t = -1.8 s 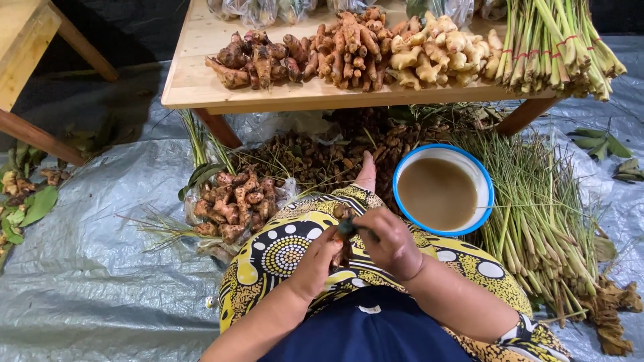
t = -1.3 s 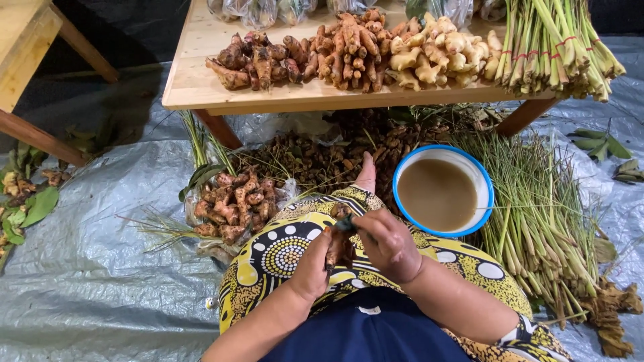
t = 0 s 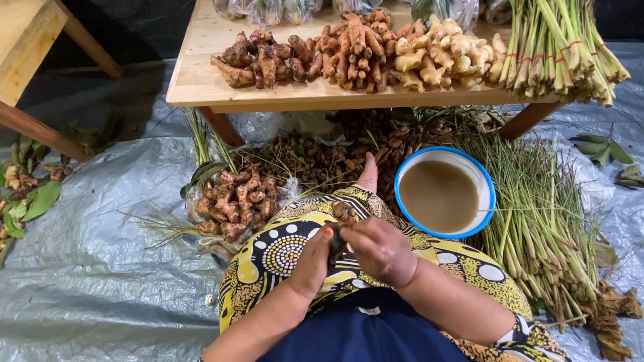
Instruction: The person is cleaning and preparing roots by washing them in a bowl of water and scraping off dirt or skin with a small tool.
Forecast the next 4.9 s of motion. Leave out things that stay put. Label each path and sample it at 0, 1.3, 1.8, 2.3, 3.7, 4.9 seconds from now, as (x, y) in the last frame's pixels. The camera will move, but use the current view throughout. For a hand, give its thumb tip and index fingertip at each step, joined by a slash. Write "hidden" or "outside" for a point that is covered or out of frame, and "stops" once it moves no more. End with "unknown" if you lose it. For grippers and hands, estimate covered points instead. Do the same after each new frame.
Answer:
knobby brown root: (339, 229) (311, 217) (303, 217) (315, 224) (320, 236) (327, 236)
small dark green scraping tool: (339, 237) (331, 231) (326, 239) (347, 219) (334, 239) (338, 252)
left hand: (326, 226)/(350, 234) (310, 226)/(321, 210) (305, 223)/(307, 206) (319, 233)/(321, 211) (300, 221)/(335, 226) (322, 227)/(337, 218)
right hand: (356, 239)/(340, 232) (351, 239)/(337, 231) (337, 251)/(325, 245) (345, 222)/(339, 207) (345, 242)/(334, 236) (345, 257)/(332, 243)

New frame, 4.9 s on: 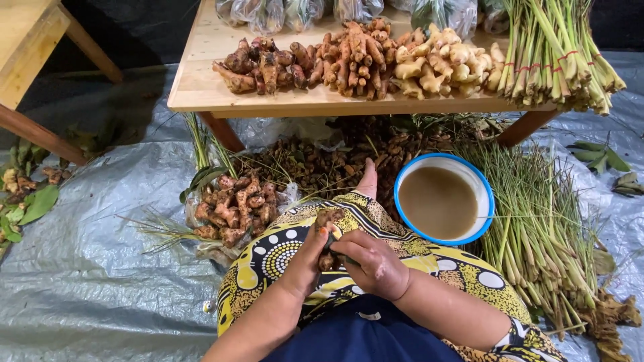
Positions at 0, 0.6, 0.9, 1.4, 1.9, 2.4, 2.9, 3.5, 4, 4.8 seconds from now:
small dark green scraping tool: (339, 255) (335, 241) (346, 239) (334, 256) (334, 257) (340, 238) (347, 219) (341, 237) (345, 227) (350, 241)
left hand: (324, 230)/(338, 221) (318, 229)/(338, 240) (319, 230)/(338, 226) (310, 223)/(330, 225) (311, 223)/(327, 227) (312, 225)/(327, 221) (320, 232)/(332, 221) (316, 227)/(326, 216) (319, 235)/(332, 220) (337, 256)/(342, 231)
right hand: (346, 261)/(334, 246) (348, 255)/(335, 241) (356, 242)/(345, 236) (343, 258)/(332, 251) (338, 261)/(328, 256) (342, 245)/(334, 238) (345, 232)/(343, 218) (343, 246)/(336, 232) (352, 232)/(341, 220) (358, 245)/(343, 234)

